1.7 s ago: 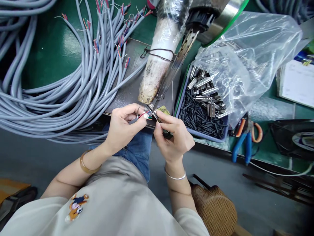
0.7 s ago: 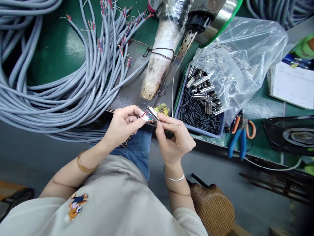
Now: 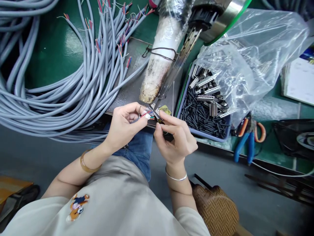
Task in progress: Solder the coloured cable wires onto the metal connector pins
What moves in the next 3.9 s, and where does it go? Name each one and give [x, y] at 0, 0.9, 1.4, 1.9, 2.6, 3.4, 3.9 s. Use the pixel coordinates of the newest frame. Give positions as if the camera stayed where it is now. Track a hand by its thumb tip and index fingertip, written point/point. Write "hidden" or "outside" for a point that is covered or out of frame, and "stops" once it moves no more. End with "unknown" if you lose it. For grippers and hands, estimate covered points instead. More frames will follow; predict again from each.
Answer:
metal multi-pin connector: [156, 113] [140, 129] [131, 141] [146, 121] [151, 115] [153, 111] [154, 110]
grey cable with coloured wires: [143, 116] [129, 135] [120, 142] [136, 125] [142, 119] [144, 114] [145, 113]
thin silver solder wire: [173, 100] [171, 111] [181, 111] [191, 111] [171, 98] [173, 97] [173, 96]
left hand: [179, 118]/[172, 120] [165, 139]/[162, 138] [152, 145]/[147, 142] [176, 130]/[165, 127] [179, 121]/[169, 124] [178, 116]/[171, 119] [181, 115]/[171, 119]
right hand: [182, 124]/[182, 128] [174, 140]/[175, 143] unknown

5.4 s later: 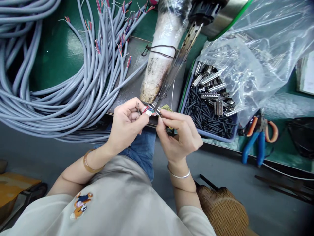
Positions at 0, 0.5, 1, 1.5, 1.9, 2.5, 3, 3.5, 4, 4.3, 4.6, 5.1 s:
metal multi-pin connector: [156, 110] [154, 112] [150, 114] [151, 110] [152, 110] [153, 110] [151, 111] [154, 115] [156, 112] [156, 112] [154, 113] [156, 133]
grey cable with coloured wires: [145, 112] [145, 114] [142, 117] [144, 114] [144, 113] [144, 111] [143, 112] [145, 117] [145, 112] [145, 112] [146, 116] [140, 138]
left hand: [182, 113]/[171, 117] [185, 118]/[172, 120] [185, 123]/[172, 123] [183, 118]/[173, 119] [183, 117]/[173, 117] [183, 115]/[172, 116] [182, 116]/[171, 117] [183, 121]/[172, 121] [183, 115]/[171, 115] [183, 116]/[171, 116] [184, 120]/[174, 120] [182, 143]/[181, 138]

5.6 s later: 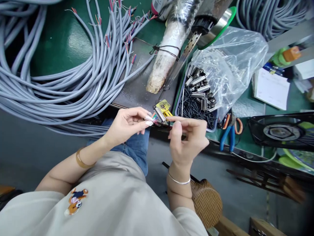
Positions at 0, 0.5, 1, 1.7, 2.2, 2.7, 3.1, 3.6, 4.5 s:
metal multi-pin connector: [160, 115] [160, 120] [157, 114] [158, 105] [161, 100] [162, 102] [160, 102] [161, 100] [138, 146]
grey cable with coloured wires: [150, 121] [149, 125] [149, 120] [148, 111] [147, 106] [148, 107] [146, 108] [148, 107] [128, 149]
thin silver solder wire: [183, 100] [171, 98] [175, 98] [179, 95] [180, 88] [180, 88] [179, 90] [177, 88] [176, 75]
left hand: [180, 124]/[177, 124] [178, 131]/[178, 128] [183, 127]/[176, 122] [183, 113]/[176, 114] [182, 106]/[178, 108] [182, 107]/[178, 109] [179, 109]/[180, 113] [178, 106]/[181, 111] [164, 160]/[162, 152]
right hand: [197, 122]/[198, 125] [190, 125]/[192, 127] [183, 124]/[182, 122] [187, 117]/[187, 120] [188, 112]/[188, 114] [188, 113]/[188, 115] [187, 112]/[188, 115] [186, 109]/[187, 112] [193, 108]/[196, 109]

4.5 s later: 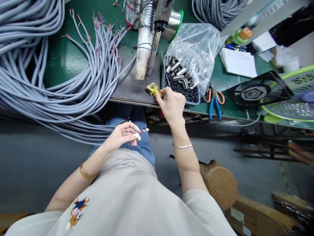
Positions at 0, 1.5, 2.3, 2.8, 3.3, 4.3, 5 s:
metal multi-pin connector: [145, 130] [161, 107] [159, 107] [159, 107] [158, 102] [154, 93] [156, 98]
grey cable with coloured wires: [137, 134] [153, 109] [151, 115] [152, 110] [152, 107] [146, 99] [151, 102]
thin silver solder wire: [164, 71] [166, 81] [165, 87] [166, 85] [167, 84] [168, 83] [162, 89]
left hand: [168, 136]/[166, 133] [179, 105]/[176, 107] [178, 114]/[174, 106] [177, 104]/[172, 108] [178, 104]/[176, 106] [175, 93]/[170, 95] [178, 97]/[173, 99]
right hand: [184, 94]/[186, 95] [185, 97]/[183, 101] [176, 107]/[174, 110] [180, 102]/[176, 97] [185, 98]/[180, 93] [179, 97]/[179, 99] [180, 98]/[179, 99]

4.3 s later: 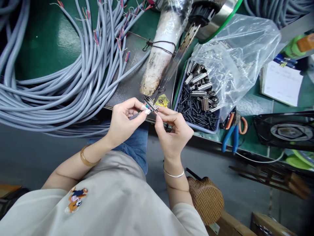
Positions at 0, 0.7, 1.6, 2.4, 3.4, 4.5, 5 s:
metal multi-pin connector: [152, 105] [153, 113] [154, 103] [156, 103] [155, 105] [153, 120] [139, 120]
grey cable with coloured wires: [139, 113] [145, 117] [143, 105] [144, 105] [143, 109] [138, 125] [125, 131]
thin silver solder wire: [173, 95] [164, 102] [169, 95] [169, 95] [167, 97] [165, 105] [202, 123]
left hand: [179, 112]/[172, 113] [183, 119]/[175, 118] [181, 105]/[171, 108] [180, 106]/[172, 108] [178, 107]/[172, 110] [177, 118]/[170, 119] [165, 122]/[161, 124]
right hand: [183, 117]/[184, 120] [185, 120]/[182, 121] [187, 114]/[191, 117] [186, 110]/[187, 114] [183, 113]/[185, 116] [182, 118]/[184, 123] [219, 177]/[224, 168]

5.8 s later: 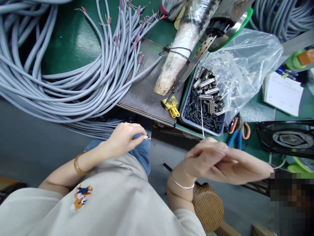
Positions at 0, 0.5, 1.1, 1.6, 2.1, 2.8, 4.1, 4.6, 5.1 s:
grey cable with coloured wires: [150, 68] [140, 60] [162, 97] [156, 119] [174, 203] [150, 114] [155, 120] stops
thin silver solder wire: [202, 119] [206, 121] [213, 125] [177, 111] [211, 114] [173, 101] [181, 115] [181, 118] [175, 106]
left hand: [174, 136]/[174, 139] [155, 86]/[153, 86] [197, 126]/[192, 121] [189, 126]/[189, 127] [200, 211]/[188, 199] [185, 123]/[181, 121] [190, 127]/[183, 123] [188, 124]/[182, 121] [183, 124]/[184, 123]

